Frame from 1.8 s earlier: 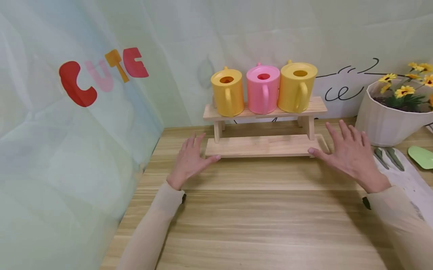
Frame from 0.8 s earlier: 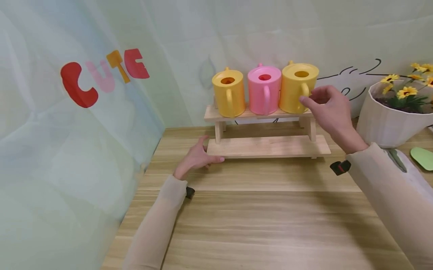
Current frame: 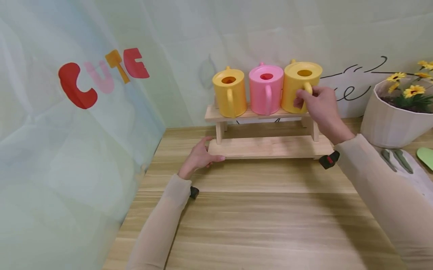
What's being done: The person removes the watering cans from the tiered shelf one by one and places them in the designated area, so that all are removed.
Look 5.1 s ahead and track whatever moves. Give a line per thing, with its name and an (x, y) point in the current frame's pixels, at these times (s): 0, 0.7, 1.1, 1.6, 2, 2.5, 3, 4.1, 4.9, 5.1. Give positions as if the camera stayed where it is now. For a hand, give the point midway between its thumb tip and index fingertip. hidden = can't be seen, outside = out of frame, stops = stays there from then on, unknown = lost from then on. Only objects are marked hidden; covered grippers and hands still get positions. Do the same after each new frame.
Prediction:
large yellow watering can: (300, 86) (301, 87) (304, 87) (314, 92) (321, 106) (326, 133) (326, 156) (322, 173) (324, 176) (324, 176)
right hand: (286, 93) (294, 94) (301, 94) (312, 102) (319, 120) (323, 148) (325, 171) (322, 185) (324, 196) (321, 194)

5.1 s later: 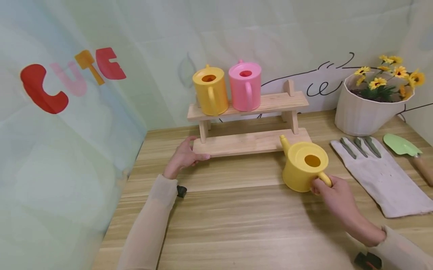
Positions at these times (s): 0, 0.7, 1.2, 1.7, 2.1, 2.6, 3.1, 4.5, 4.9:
large yellow watering can: (304, 167) (300, 175) stops
right hand: (303, 184) (309, 175) (311, 156) (289, 130) (261, 110) (244, 95) (240, 95) (231, 94) (232, 93)

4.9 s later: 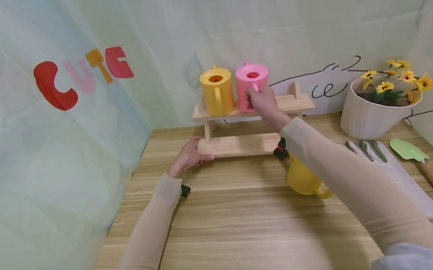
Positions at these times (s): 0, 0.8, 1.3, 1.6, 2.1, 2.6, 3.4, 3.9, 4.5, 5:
pink watering can: (252, 88) (254, 89) (256, 90) (255, 94) (257, 106) (264, 121) (269, 154) (270, 165) (269, 171) (270, 173)
right hand: (239, 93) (247, 95) (250, 98) (251, 104) (255, 118) (262, 136) (267, 172) (267, 184) (266, 189) (264, 192)

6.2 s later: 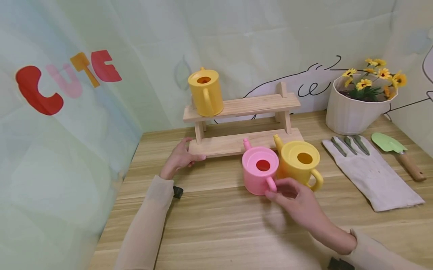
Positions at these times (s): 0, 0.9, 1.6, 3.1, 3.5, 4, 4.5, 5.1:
right hand: (259, 188) (265, 170) (232, 131) (197, 103) (193, 104) (192, 104) (193, 99) (198, 99)

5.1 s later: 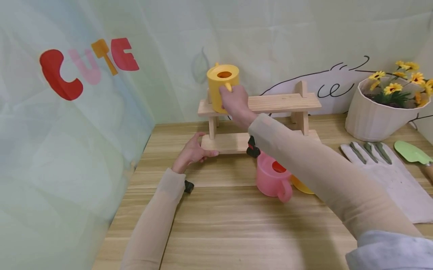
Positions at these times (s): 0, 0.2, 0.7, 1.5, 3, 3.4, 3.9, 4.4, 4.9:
small yellow watering can: (223, 88) (223, 88) (224, 89) (223, 104) (231, 156) (232, 164) (232, 167) stops
right hand: (215, 94) (215, 93) (216, 95) (221, 115) (229, 173) (229, 180) (230, 183) (229, 186) (228, 188)

